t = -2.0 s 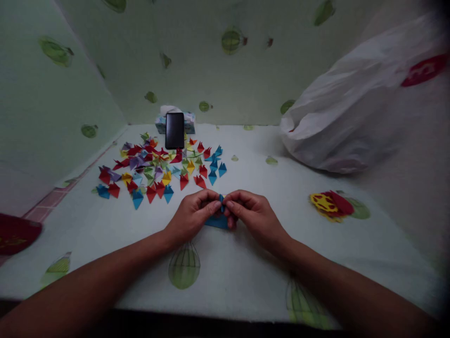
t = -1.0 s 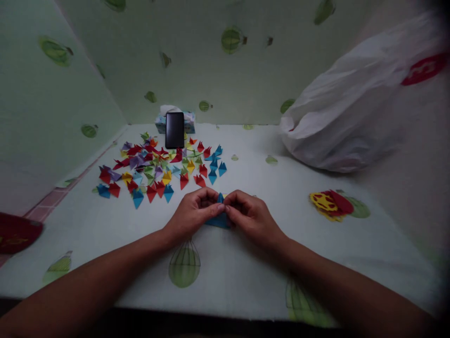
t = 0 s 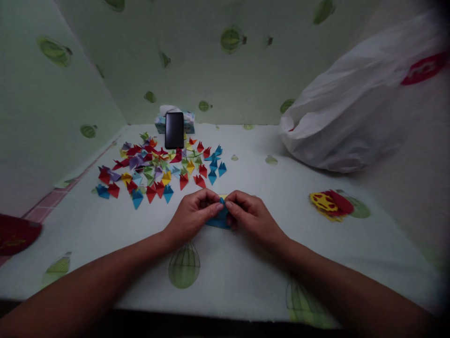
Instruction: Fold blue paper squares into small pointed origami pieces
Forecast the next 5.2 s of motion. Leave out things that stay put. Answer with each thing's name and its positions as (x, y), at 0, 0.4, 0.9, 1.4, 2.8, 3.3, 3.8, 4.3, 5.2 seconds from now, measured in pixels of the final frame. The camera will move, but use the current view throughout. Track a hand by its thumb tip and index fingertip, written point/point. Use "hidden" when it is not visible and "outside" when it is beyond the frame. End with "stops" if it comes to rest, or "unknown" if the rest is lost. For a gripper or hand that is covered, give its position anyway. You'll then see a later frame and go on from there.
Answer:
left hand: (224, 205)/(219, 205) (223, 206)/(222, 208) (226, 210)/(222, 214) (223, 204)/(222, 205) (221, 196)/(220, 204) (223, 197)/(221, 206) (225, 205)/(220, 208) (230, 212)/(219, 221) (224, 205)/(218, 214)
right hand: (224, 204)/(225, 212) (224, 204)/(229, 216) (223, 204)/(233, 220) (223, 209)/(227, 215) (222, 212)/(229, 218) (222, 210)/(229, 218) (221, 207)/(229, 216) (226, 202)/(232, 212) (226, 201)/(227, 211)

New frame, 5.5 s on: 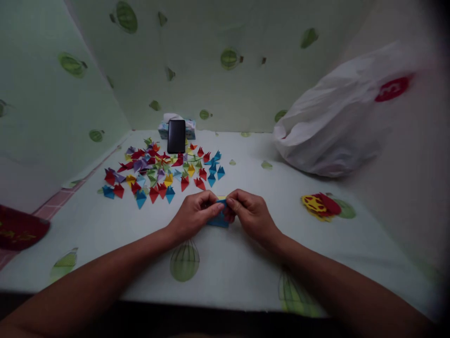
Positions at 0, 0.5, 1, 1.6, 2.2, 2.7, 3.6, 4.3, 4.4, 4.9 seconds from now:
left hand: (224, 205)/(216, 213) (224, 206)/(217, 214) (224, 206)/(220, 213) (222, 202)/(216, 206) (222, 199)/(216, 201) (222, 203)/(220, 201) (225, 205)/(223, 205) stops

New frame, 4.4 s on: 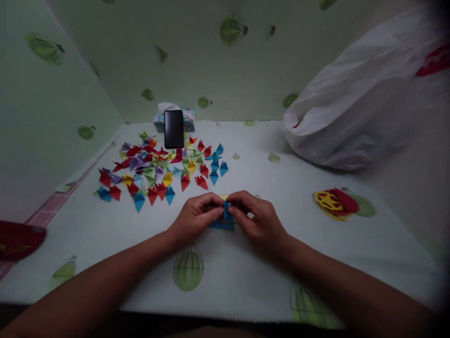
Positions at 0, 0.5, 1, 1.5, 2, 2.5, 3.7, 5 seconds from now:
left hand: (227, 212)/(225, 211) (226, 210)/(225, 210) (227, 210)/(225, 209) (226, 213)/(223, 213) (225, 212)/(222, 213) (225, 206)/(222, 206) (222, 202)/(217, 200) (223, 203)/(219, 200)
right hand: (230, 208)/(226, 207) (231, 207)/(231, 208) (233, 204)/(234, 209) (233, 207)/(231, 212) (235, 207)/(231, 213) (235, 203)/(231, 208) (232, 209)/(224, 209) (224, 216)/(223, 219)

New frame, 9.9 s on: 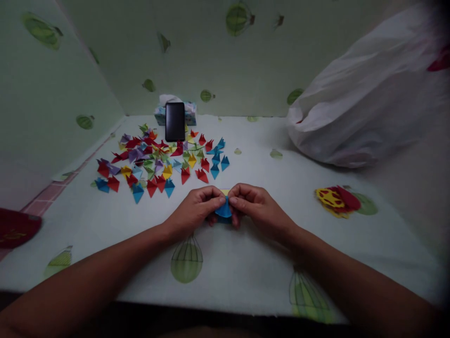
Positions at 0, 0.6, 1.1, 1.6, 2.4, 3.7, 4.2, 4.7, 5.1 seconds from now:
blue folded origami paper: (224, 207) (222, 206) (224, 210) (224, 212) (224, 214) (227, 199) (227, 196) (220, 199) (219, 205)
left hand: (228, 198)/(223, 205) (228, 195)/(223, 201) (228, 198)/(224, 204) (232, 204)/(225, 204) (231, 211)/(225, 209) (229, 206)/(228, 200) (224, 197)/(220, 196) (225, 191)/(219, 191) (222, 189)/(221, 190)
right hand: (227, 199)/(231, 204) (224, 204)/(230, 204) (224, 207)/(230, 205) (223, 209)/(231, 207) (226, 202)/(233, 211) (235, 192)/(242, 203) (231, 194)/(238, 203) (222, 206)/(229, 213) (217, 210)/(224, 219)

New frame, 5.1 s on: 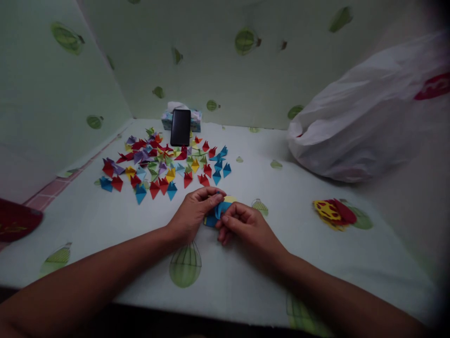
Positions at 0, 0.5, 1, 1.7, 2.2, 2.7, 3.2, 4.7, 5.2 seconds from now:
blue folded origami paper: (221, 209) (224, 208) (226, 209) (227, 215) (230, 217) (227, 215) stops
left hand: (225, 195)/(224, 195) (229, 201)/(222, 198) (229, 202)/(226, 197) (230, 205)/(227, 207) (233, 209)/(229, 209) (232, 212)/(228, 210) (231, 211)/(228, 211) (230, 202)/(225, 206) (231, 206)/(226, 208)
right hand: (219, 215)/(225, 224) (226, 208)/(231, 210) (228, 205)/(233, 210) (230, 210)/(231, 207) (232, 208)/(236, 211) (231, 207)/(234, 212) (233, 202)/(234, 212) (227, 205)/(230, 209) (227, 206)/(231, 211)

